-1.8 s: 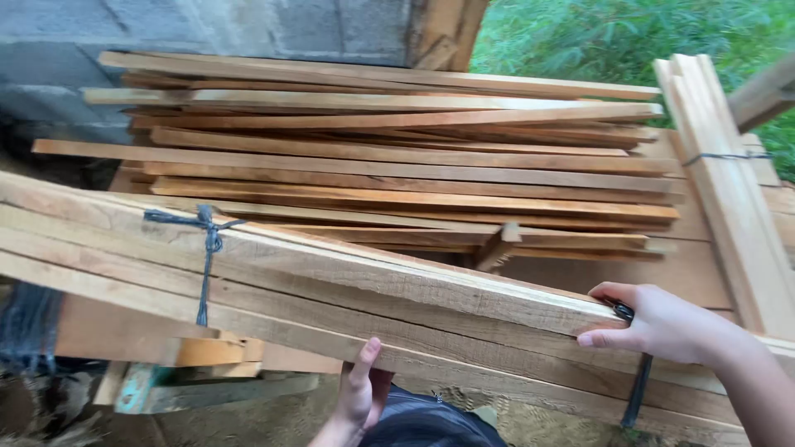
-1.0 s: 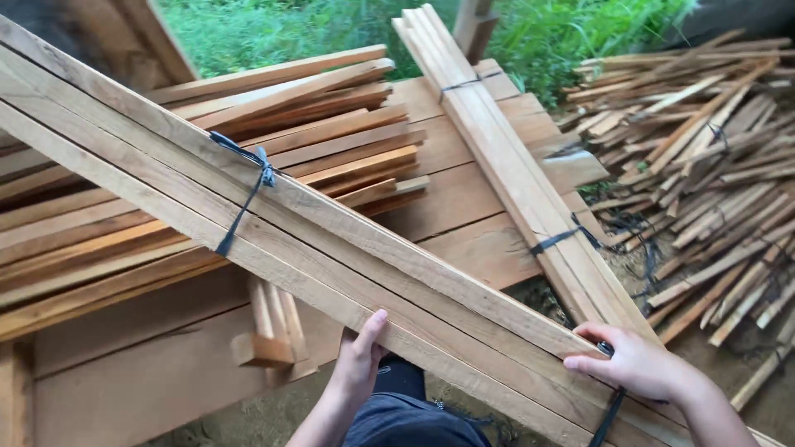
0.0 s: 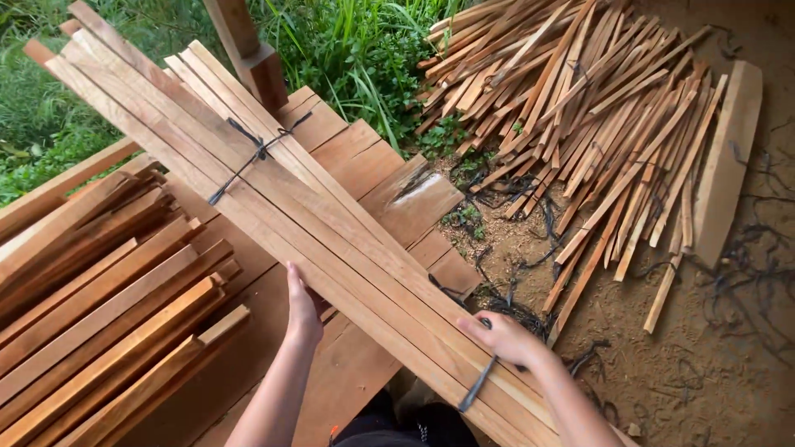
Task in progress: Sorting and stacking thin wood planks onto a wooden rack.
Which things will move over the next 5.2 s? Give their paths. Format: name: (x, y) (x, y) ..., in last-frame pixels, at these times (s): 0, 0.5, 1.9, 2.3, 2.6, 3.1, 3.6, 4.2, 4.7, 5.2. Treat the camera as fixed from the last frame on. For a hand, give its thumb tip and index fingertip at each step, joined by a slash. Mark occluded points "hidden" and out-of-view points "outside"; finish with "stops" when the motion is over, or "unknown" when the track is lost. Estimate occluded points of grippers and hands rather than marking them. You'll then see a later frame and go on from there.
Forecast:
tied bundle of wood planks: (342, 263) (362, 229) (384, 214) (381, 205) (384, 211) (389, 210) (388, 218) outside stops
left hand: (290, 267)/(320, 267) (314, 217)/(326, 233) (414, 255)/(408, 274) (407, 257)/(408, 265) (411, 265)/(412, 273) (427, 260)/(421, 274) (425, 271)/(421, 279) (446, 292)/(416, 278) (422, 333)/(390, 307) (411, 412)/(376, 385)
right hand: (459, 320)/(472, 323) (453, 283)/(461, 295) (463, 258)/(476, 270) (458, 254)/(470, 268) (465, 257)/(478, 274) (478, 270)/(484, 282) (480, 276)/(486, 293) (500, 282)/(513, 252) (439, 343)/(444, 309) (412, 423)/(411, 390)

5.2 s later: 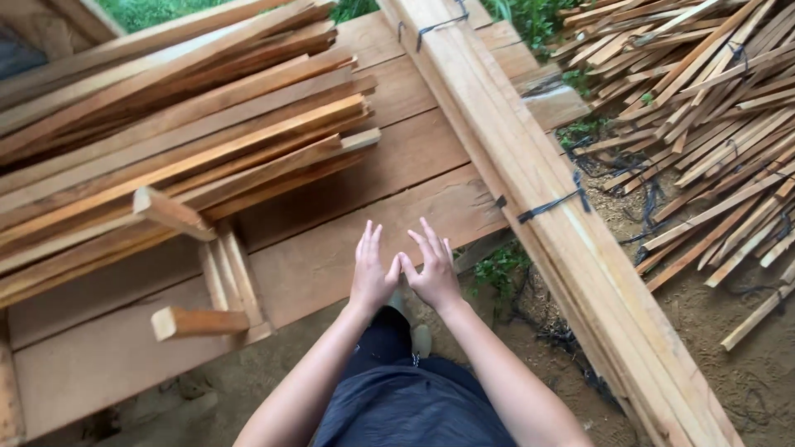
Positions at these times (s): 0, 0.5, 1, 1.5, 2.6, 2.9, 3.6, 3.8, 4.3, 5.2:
long golden-orange wood plank: (168, 176) (168, 176) (168, 176) (168, 176) (168, 176) (244, 234) (174, 263) (180, 330) (241, 321) (239, 328)
left hand: (400, 260)/(380, 227) (239, 280)/(218, 245) (130, 309)/(109, 280) (68, 328)/(54, 302) (78, 301)/(69, 284) (87, 288)/(71, 266) outside outside (101, 372)/(96, 352) (111, 375)/(104, 358)
right hand: (400, 257)/(408, 234) (232, 272)/(232, 247) (126, 285)/(127, 260) (98, 291)/(99, 267) (128, 251)/(121, 246) (167, 244)/(169, 221) (65, 268)/(56, 242) (96, 334)/(90, 307) (182, 331)/(180, 312) (182, 343)/(178, 322)

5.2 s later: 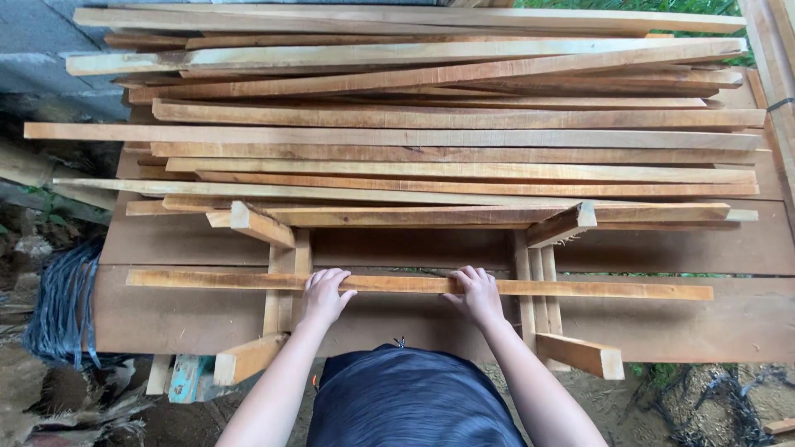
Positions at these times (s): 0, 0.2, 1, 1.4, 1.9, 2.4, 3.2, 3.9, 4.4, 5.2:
long golden-orange wood plank: (420, 284) (417, 303) (427, 325) (425, 322) (421, 325) (422, 324) (426, 322) (425, 326) stops
yellow and brown wood plank: (467, 216) (467, 216) (467, 216) (467, 216) (467, 216) (467, 216) (467, 216) (467, 216) (468, 212) (445, 250)
left hand: (354, 294)/(349, 274) (353, 314)/(347, 292) (365, 334)/(351, 316) (362, 330)/(350, 314) (384, 330)/(375, 312) (384, 330)/(371, 316) (382, 331)/(374, 311) (383, 321)/(371, 321) (362, 240)/(364, 209) (356, 263)/(353, 238)
right hand: (447, 299)/(450, 278) (446, 316)/(450, 294) (452, 334)/(454, 315) (446, 331)/(454, 314) (443, 335)/(451, 322) (433, 333)/(437, 316) (429, 335)/(435, 317) (429, 315)/(434, 312) (492, 227)/(494, 205) (487, 266)/(494, 241)

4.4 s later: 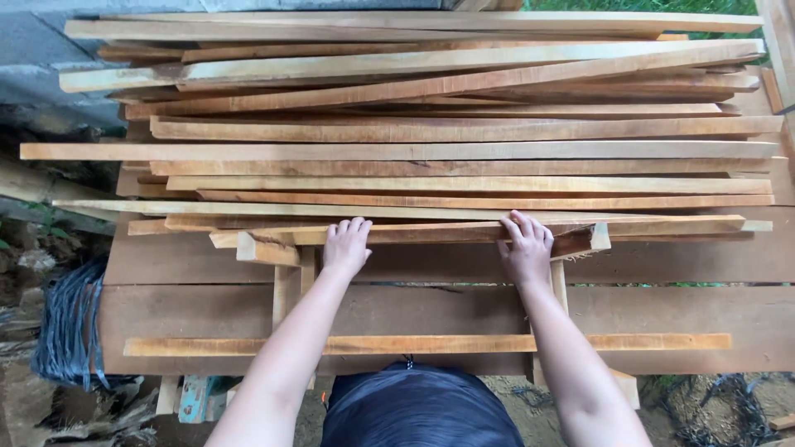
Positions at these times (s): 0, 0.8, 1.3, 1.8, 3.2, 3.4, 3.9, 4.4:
yellow and brown wood plank: (476, 232) (453, 281) (438, 320) (438, 329) (433, 327) stops
left hand: (366, 254)/(367, 222) (361, 288)/(357, 263) (360, 330)/(360, 309) (367, 339)/(357, 315) (388, 360)/(384, 317) (387, 359)/(384, 315) stops
right hand: (499, 241)/(502, 219) (497, 290)/(504, 264) (459, 330)/(460, 310) (460, 331)/(461, 320) (422, 336)/(437, 322) (422, 324)/(435, 313) (419, 337)/(436, 325) (416, 339)/(439, 326)

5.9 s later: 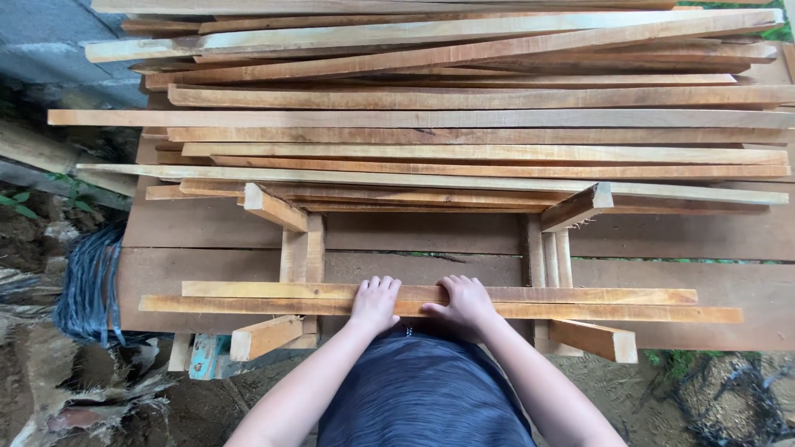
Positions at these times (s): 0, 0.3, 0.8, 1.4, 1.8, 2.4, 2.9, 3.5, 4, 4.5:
reddish-orange wood plank: (497, 169) (497, 169) (497, 169) (485, 168) (483, 164) (447, 204) (431, 264) (424, 250) (425, 279) (423, 280)
left hand: (393, 321)/(396, 284) (394, 320)/(399, 286) (413, 250)/(411, 243) (385, 191)/(374, 171) (377, 177)/(376, 158) (414, 220)/(411, 197) (406, 279)/(404, 265) (399, 264)/(399, 245) (404, 318)/(401, 288) (401, 323)/(408, 298)
right hand: (426, 308)/(440, 289) (423, 313)/(445, 300) (453, 237)/(454, 230) (473, 190)/(488, 173) (481, 182)/(486, 159) (448, 220)/(465, 193) (443, 271)/(458, 263) (451, 257)/(461, 247) (444, 281)/(452, 272) (410, 286)/(433, 283)

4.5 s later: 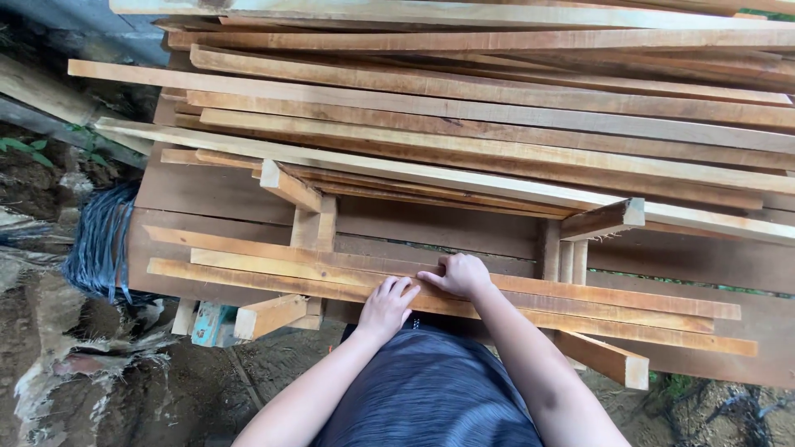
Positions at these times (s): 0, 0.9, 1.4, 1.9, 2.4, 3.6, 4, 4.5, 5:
reddish-orange wood plank: (435, 272) (441, 272) (443, 272) (451, 271) (449, 271) (445, 263) (461, 253) stops
tan wood plank with rounded end: (491, 89) (491, 89) (491, 89) (491, 89) (491, 89) (491, 89) (491, 89) (505, 108) (499, 131)
left hand: (408, 312)/(417, 288) (409, 311)/(418, 287) (409, 312)/(417, 288) (411, 312)/(419, 288) (411, 313)/(418, 288) (418, 281)/(418, 271) (421, 129)/(421, 111) (406, 125)/(401, 96) (403, 125)/(390, 118)
right hand: (421, 277)/(444, 275) (432, 279)/(445, 265) (433, 278)/(444, 267) (435, 281)/(448, 268) (434, 278)/(443, 272) (426, 266)/(438, 264) (519, 132)/(524, 130) (520, 122)/(541, 103) (501, 112)/(520, 110)

